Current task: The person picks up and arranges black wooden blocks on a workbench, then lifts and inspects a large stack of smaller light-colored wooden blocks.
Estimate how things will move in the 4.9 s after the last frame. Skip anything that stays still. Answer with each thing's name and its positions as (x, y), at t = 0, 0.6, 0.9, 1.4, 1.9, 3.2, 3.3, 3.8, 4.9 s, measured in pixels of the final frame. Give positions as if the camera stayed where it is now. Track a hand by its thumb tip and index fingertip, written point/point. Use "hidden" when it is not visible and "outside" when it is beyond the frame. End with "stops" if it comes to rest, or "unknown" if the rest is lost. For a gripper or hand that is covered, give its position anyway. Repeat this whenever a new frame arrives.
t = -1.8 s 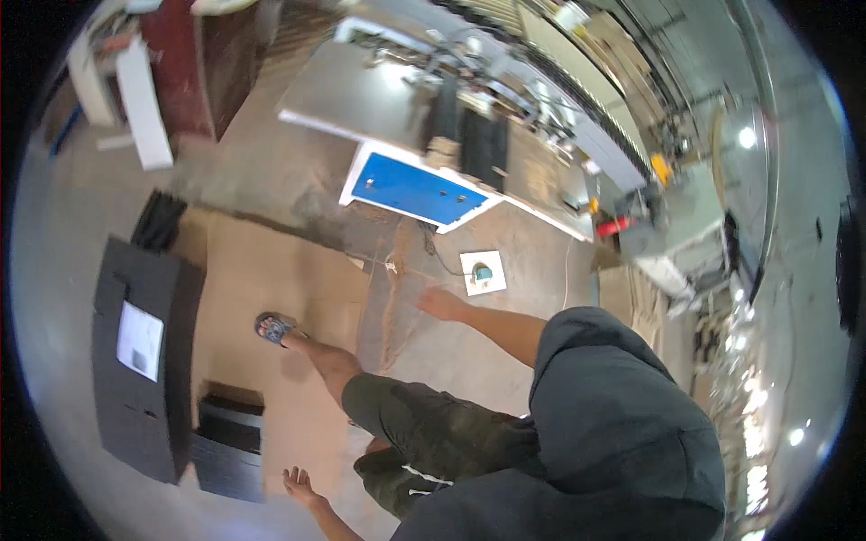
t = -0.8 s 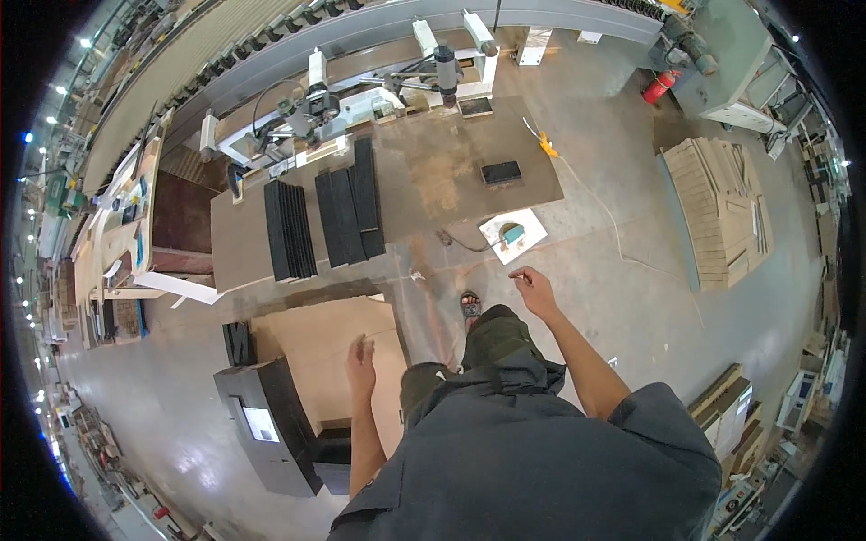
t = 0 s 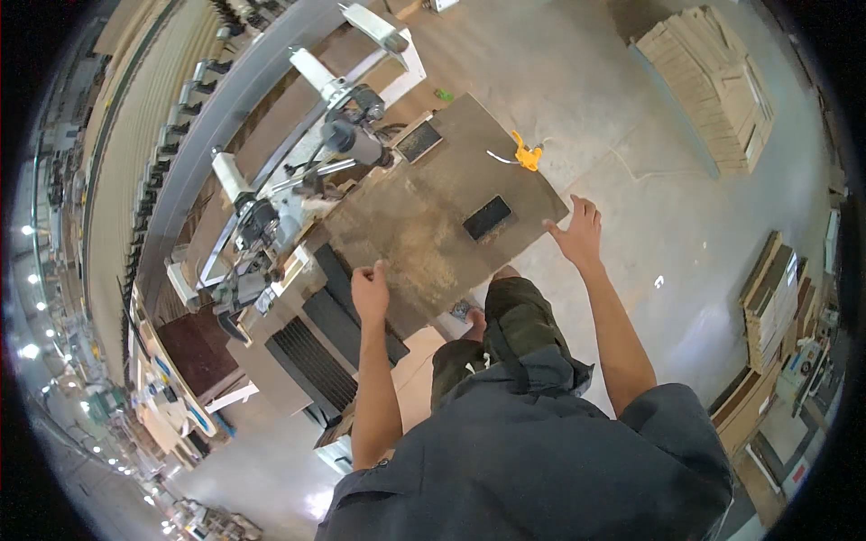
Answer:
pile of black wooden strips: (341, 318) hidden hidden hidden hidden (357, 317) stops
left hand: (379, 261)/(373, 273) (380, 292)/(371, 295) (386, 314)/(376, 316) (384, 315)/(373, 320) (384, 302)/(372, 305) (376, 332)/(350, 336) (377, 331)/(349, 334) (366, 329)/(359, 331) (354, 325)/(340, 319)
right hand: (548, 223)/(574, 197) (537, 241)/(569, 213) (553, 253)/(590, 225) (568, 263)/(601, 233) (554, 247)/(585, 215) (375, 299)/(383, 274) (380, 299)/(384, 274) (381, 310)/(383, 280) (384, 311)/(378, 279)

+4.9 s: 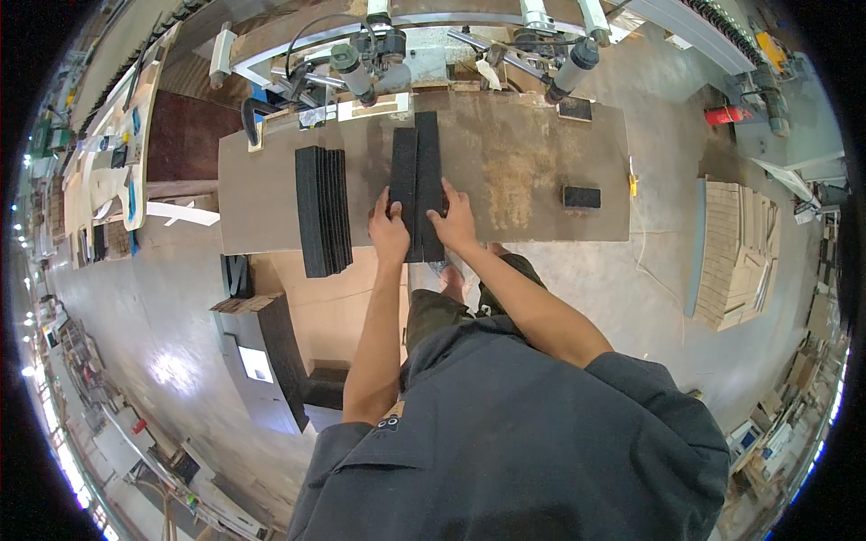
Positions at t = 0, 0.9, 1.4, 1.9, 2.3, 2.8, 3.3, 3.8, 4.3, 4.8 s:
yellow air blow gun: (632, 183) (632, 183) (632, 183) (642, 247) (509, 297) (490, 233) (531, 275) (536, 219) (559, 253) (627, 240)
left hand: (396, 201)/(383, 188) (408, 205)/(388, 197) (375, 239)/(359, 225) (543, 286)/(527, 236) (517, 308)/(507, 288) (508, 243)/(490, 237) (525, 285)/(515, 272) (526, 223)/(508, 210) (546, 263)/(538, 246) (539, 306)/(530, 285)
right hand: (430, 209)/(444, 179) (429, 201)/(445, 181) (615, 175)/(652, 181) (663, 222)/(653, 224) (513, 272)/(513, 275) (571, 258)/(571, 249) (596, 277)/(588, 271) (583, 263)/(578, 251) (583, 267)/(575, 259) (621, 248)/(620, 242)

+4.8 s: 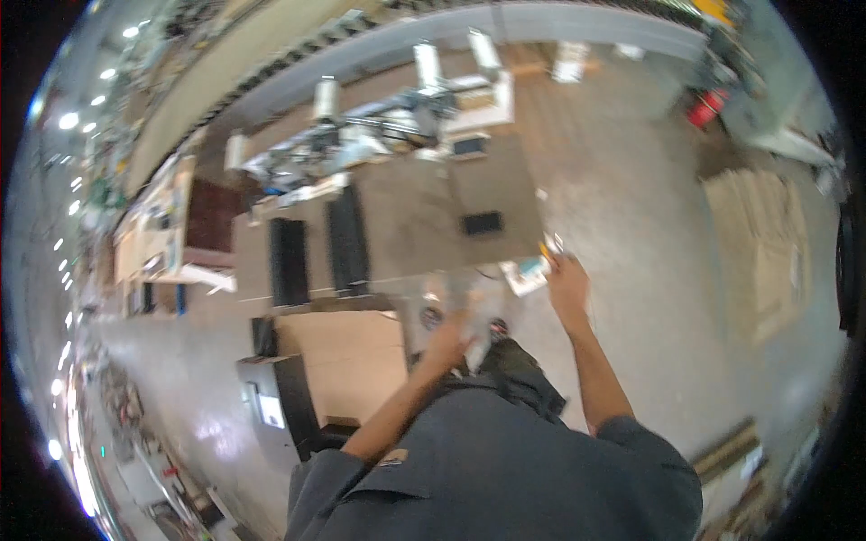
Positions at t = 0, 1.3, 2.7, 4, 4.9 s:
yellow air blow gun: (548, 252) (541, 192) stops
long black wooden block: hidden (282, 242) (447, 201) (445, 191) (451, 198)
left hand: (476, 337)/(465, 317) (291, 251)/(277, 259) (441, 193)/(431, 183) (438, 181)/(428, 174) (445, 188)/(437, 179)
right hand: (551, 265)/(553, 260) (556, 261)/(577, 244) (452, 246)/(484, 220) (452, 239)/(480, 211) (457, 243)/(486, 217)

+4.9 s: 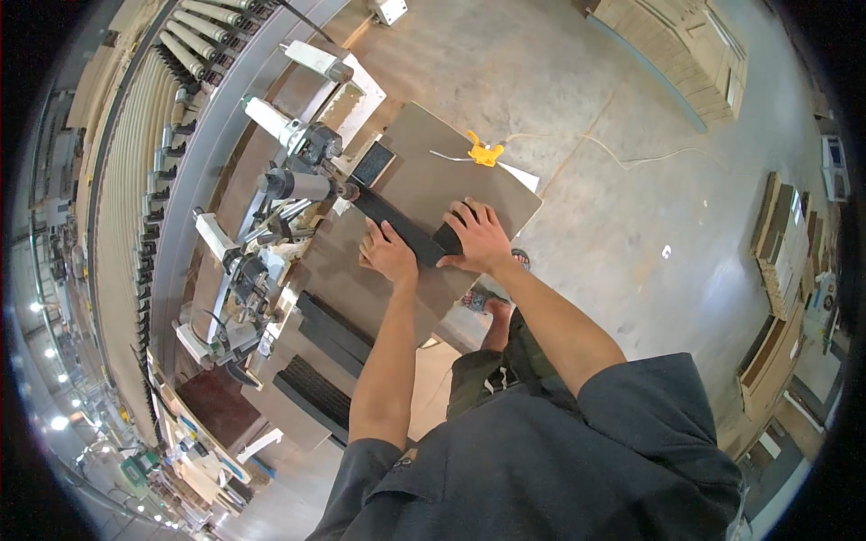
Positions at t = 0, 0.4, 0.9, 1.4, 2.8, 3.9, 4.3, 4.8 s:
long black wooden block: (398, 226) (398, 229) (395, 231) (381, 232) (393, 233) (392, 225) stops
left hand: (384, 222)/(368, 219) (385, 224)/(369, 222) (383, 226)/(367, 227) (408, 243)/(373, 242) (399, 221)/(363, 220) (392, 204)/(376, 198) (382, 202)/(366, 197) (414, 226)/(388, 212)

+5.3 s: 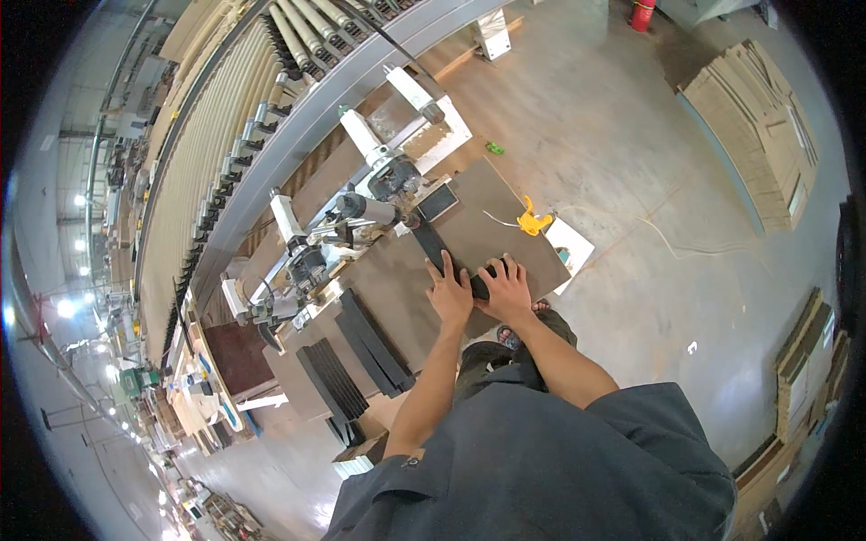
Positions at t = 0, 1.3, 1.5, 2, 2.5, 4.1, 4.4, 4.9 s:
long black wooden block: (441, 258) (447, 263) (433, 279) (368, 352) (374, 340) hidden (369, 344) (369, 344)
long black wooden block: hidden hidden hidden hidden hidden (361, 322) (439, 277) (445, 267)
left hand: (462, 270)/(442, 249) (471, 272)/(451, 252) (462, 293)/(439, 273) (400, 366)/(372, 356) (375, 337)/(373, 333) (383, 328)/(353, 327) (454, 274)/(419, 273) (446, 258)/(425, 253)
right hand: (477, 299)/(479, 268) (494, 286)/(491, 264) (495, 283)/(492, 262) (498, 279)/(501, 257) (419, 329)/(425, 303) (494, 299)/(489, 248) (489, 316)/(482, 262) (473, 310)/(481, 274)

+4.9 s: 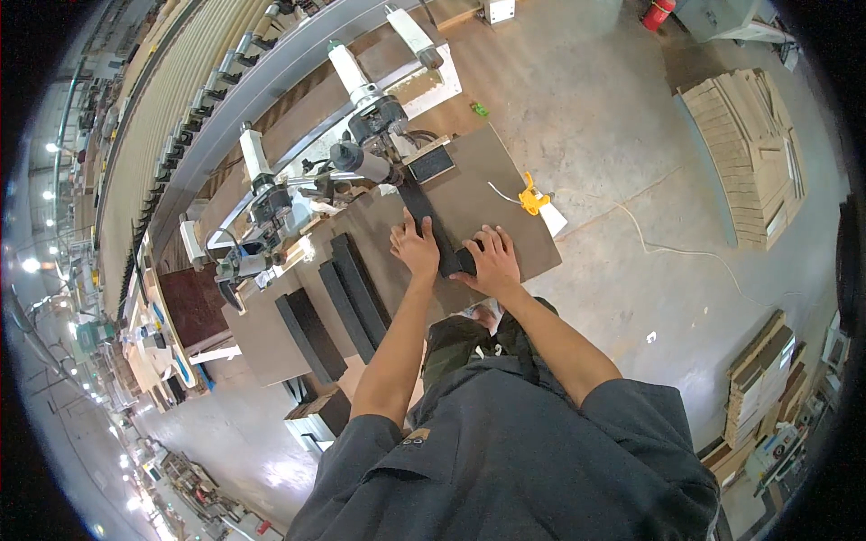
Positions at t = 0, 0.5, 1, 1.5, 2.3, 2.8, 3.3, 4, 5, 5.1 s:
long black wooden block: (428, 227) (419, 224) (442, 224) (443, 219) (432, 216) (439, 222) (440, 215) (445, 241) (432, 223) (431, 221)
left hand: (428, 218)/(406, 209) (418, 213)/(395, 209) (438, 214)/(417, 207) (439, 209)/(418, 201) (428, 205)/(408, 194) (426, 229)/(436, 199) (440, 222)/(446, 212) (449, 254)/(436, 220) (440, 208)/(409, 197) (438, 205)/(409, 194)
right hand: (453, 277)/(466, 240) (447, 275)/(459, 240) (466, 271)/(484, 240) (469, 267)/(486, 236) (457, 261)/(473, 228) (457, 265)/(473, 232) (469, 277)/(478, 230) (456, 282)/(470, 232) (459, 286)/(471, 239) (460, 280)/(473, 241)

